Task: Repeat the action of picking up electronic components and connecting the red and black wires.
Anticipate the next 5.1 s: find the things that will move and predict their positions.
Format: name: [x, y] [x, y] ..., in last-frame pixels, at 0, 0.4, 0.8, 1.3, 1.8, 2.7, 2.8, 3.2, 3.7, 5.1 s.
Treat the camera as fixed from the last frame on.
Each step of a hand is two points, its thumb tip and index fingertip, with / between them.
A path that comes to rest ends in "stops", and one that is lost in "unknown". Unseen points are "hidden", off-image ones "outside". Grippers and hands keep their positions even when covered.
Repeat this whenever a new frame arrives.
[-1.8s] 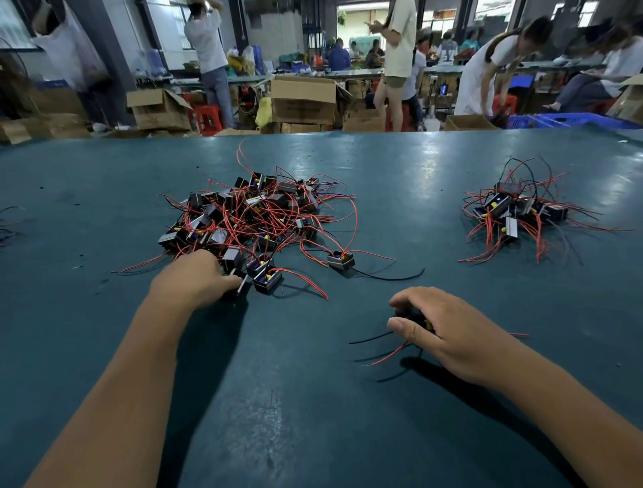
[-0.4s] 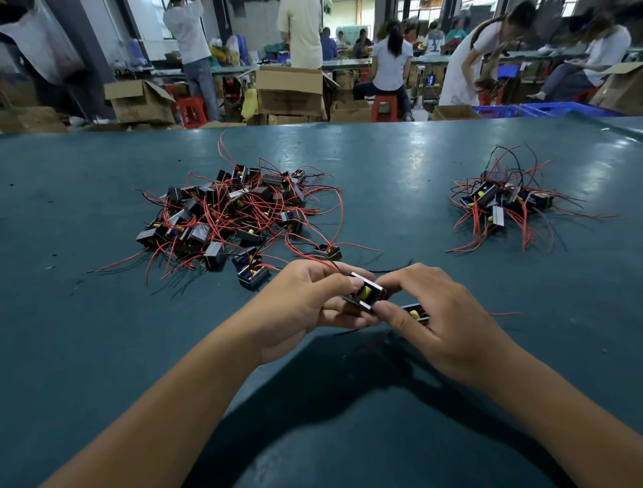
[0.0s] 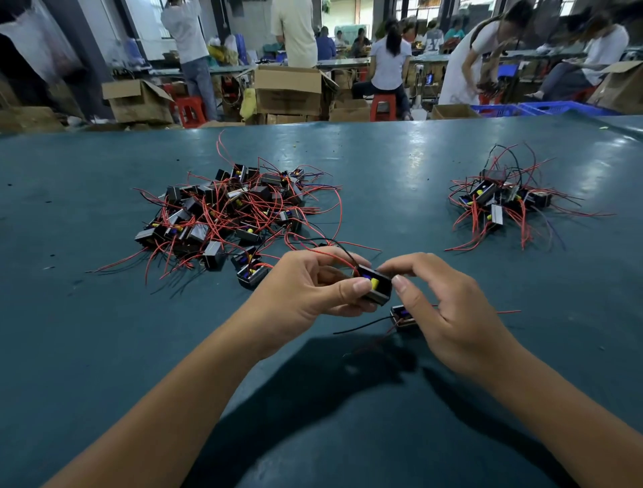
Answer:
black component with red and black wires: [373, 285] [377, 305] [385, 294] [390, 290] [320, 283] hidden hidden hidden hidden [197, 314]
black component with red and black wires: [253, 276] [253, 276] [253, 276] [253, 276] [255, 270] [258, 261] [261, 262] [285, 224] [247, 238] [363, 298]
left hand: [367, 283]/[369, 271] [388, 327]/[380, 301] [377, 315]/[368, 286] [381, 331]/[387, 270] [338, 294]/[318, 282] [265, 267]/[252, 255] [270, 266]/[256, 252] [301, 235]/[282, 192] [256, 246]/[245, 221] [366, 316]/[374, 278]
right hand: [396, 278]/[378, 273] [376, 301]/[374, 293] [407, 275]/[398, 273] [399, 275]/[393, 279] [403, 268]/[395, 277] [392, 285]/[390, 295] [389, 286]/[388, 296] [392, 286]/[387, 291] [388, 291]/[386, 292] [384, 288]/[382, 291]

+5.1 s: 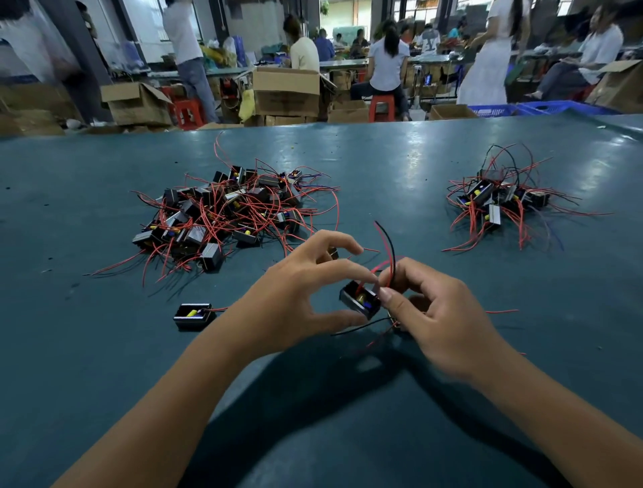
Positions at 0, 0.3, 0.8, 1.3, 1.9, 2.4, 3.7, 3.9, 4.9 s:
black component with red and black wires: [360, 299] [361, 299] [368, 304] [343, 295] [306, 333] hidden hidden hidden hidden
left hand: [363, 317]/[371, 280] [363, 313]/[365, 283] [373, 315]/[373, 285] [347, 304]/[346, 278] [346, 313]/[336, 306] [356, 313]/[353, 313] [340, 296]/[333, 303] [339, 291]/[333, 300] [364, 304]/[359, 310]
right hand: [381, 289]/[379, 292] [389, 283]/[384, 282] [400, 285]/[400, 275] [433, 263]/[432, 259] [375, 298]/[379, 295] [373, 302]/[383, 308] [369, 331]/[366, 303] [362, 327]/[361, 308] [381, 284]/[376, 288]

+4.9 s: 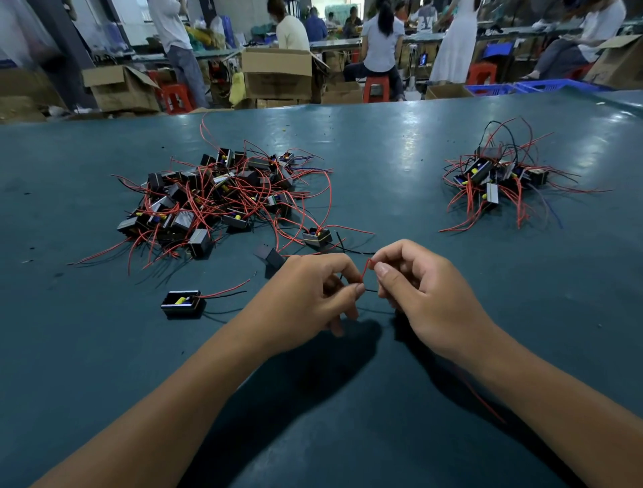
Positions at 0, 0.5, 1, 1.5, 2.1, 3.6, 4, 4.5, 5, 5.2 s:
left hand: [358, 287]/[353, 294] [368, 282]/[364, 293] [357, 258]/[359, 255] [358, 263]/[356, 289] [359, 280]/[359, 274] [362, 279]/[359, 275] [361, 273]/[352, 289] [355, 280]/[349, 291] [360, 283]/[349, 291] [354, 283]/[343, 296]
right hand: [375, 266]/[371, 270] [369, 265]/[368, 271] [368, 270]/[373, 280] [369, 278]/[363, 281] [369, 284]/[364, 285] [370, 283]/[368, 288] [369, 279]/[366, 282] [367, 280]/[366, 285] [369, 286]/[367, 289] [364, 288]/[364, 292]

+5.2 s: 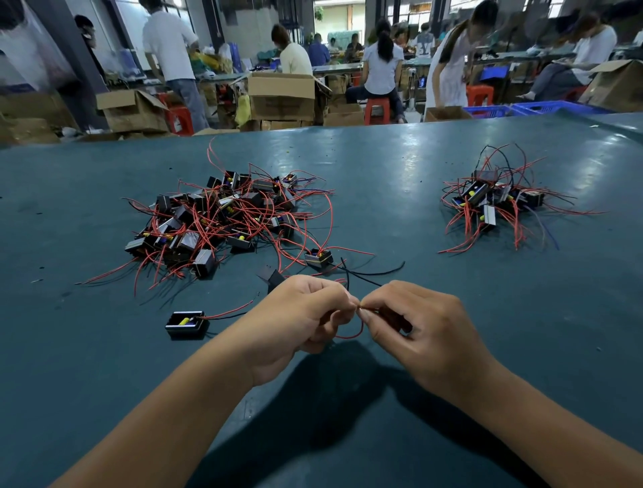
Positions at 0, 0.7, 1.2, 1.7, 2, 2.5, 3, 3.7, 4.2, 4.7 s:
black component with red and black wires: hidden [423, 310] [424, 314] hidden hidden hidden [418, 344] [410, 340] [410, 335] [406, 337]
black component with red and black wires: hidden hidden [305, 326] hidden hidden hidden [347, 323] [339, 333] [332, 341] [333, 338]
left hand: [354, 305]/[344, 319] [361, 315]/[352, 320] [342, 287]/[337, 284] [356, 297]/[354, 307] [346, 283]/[344, 290] [358, 282]/[357, 290] [357, 282]/[362, 287] [373, 299]/[376, 304] [368, 287]/[369, 276] [374, 296]/[368, 294]
right hand: [364, 310]/[364, 314] [372, 298]/[374, 306] [376, 298]/[375, 315] [369, 288]/[370, 282] [372, 290]/[373, 296] [375, 296]/[376, 302] [380, 283]/[382, 287] [375, 284]/[372, 288] [375, 282]/[377, 290] [376, 285]/[377, 293]

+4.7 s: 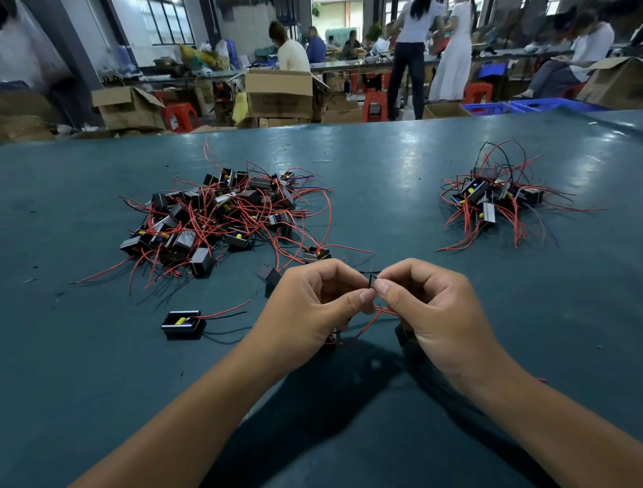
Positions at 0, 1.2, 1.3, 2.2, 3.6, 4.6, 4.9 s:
black component with red and black wires: [332, 338] [333, 348] [334, 348] [328, 345] [319, 349] stops
left hand: [373, 295]/[367, 293] [371, 293]/[367, 301] [371, 293]/[367, 301] [365, 287]/[356, 303] [367, 293]/[356, 307] [362, 291]/[358, 293] [363, 294]/[360, 301]
right hand: [375, 284]/[376, 291] [372, 284]/[373, 284] [372, 283]/[373, 283] [370, 302]/[368, 305] [370, 305]/[372, 309] stops

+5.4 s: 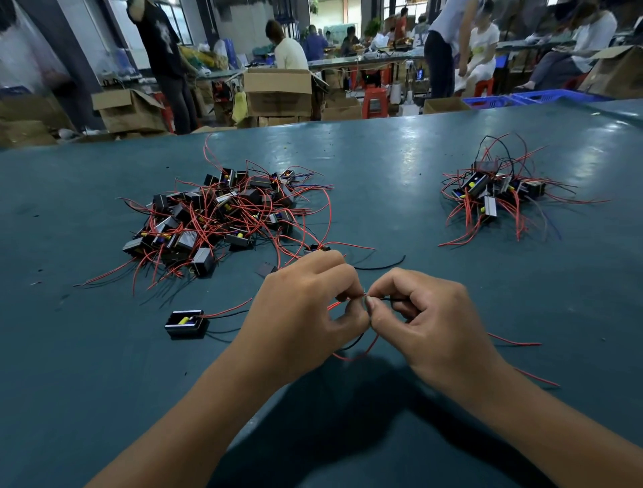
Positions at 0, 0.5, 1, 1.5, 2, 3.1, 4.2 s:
black component with red and black wires: [322, 338] [324, 336] [325, 341] [325, 344] [335, 338] [340, 339] [344, 351]
left hand: [360, 295]/[351, 301] [320, 268]/[320, 270] [362, 287]/[364, 296] [351, 297]/[360, 305] [362, 289]/[367, 269] [360, 284]/[355, 286] [370, 290]/[370, 288]
right hand: [369, 301]/[372, 310] [376, 289]/[386, 301] [370, 299]/[373, 307] [369, 300]/[374, 308] [379, 293]/[379, 301] [376, 293]/[379, 303] [380, 289]/[380, 294]

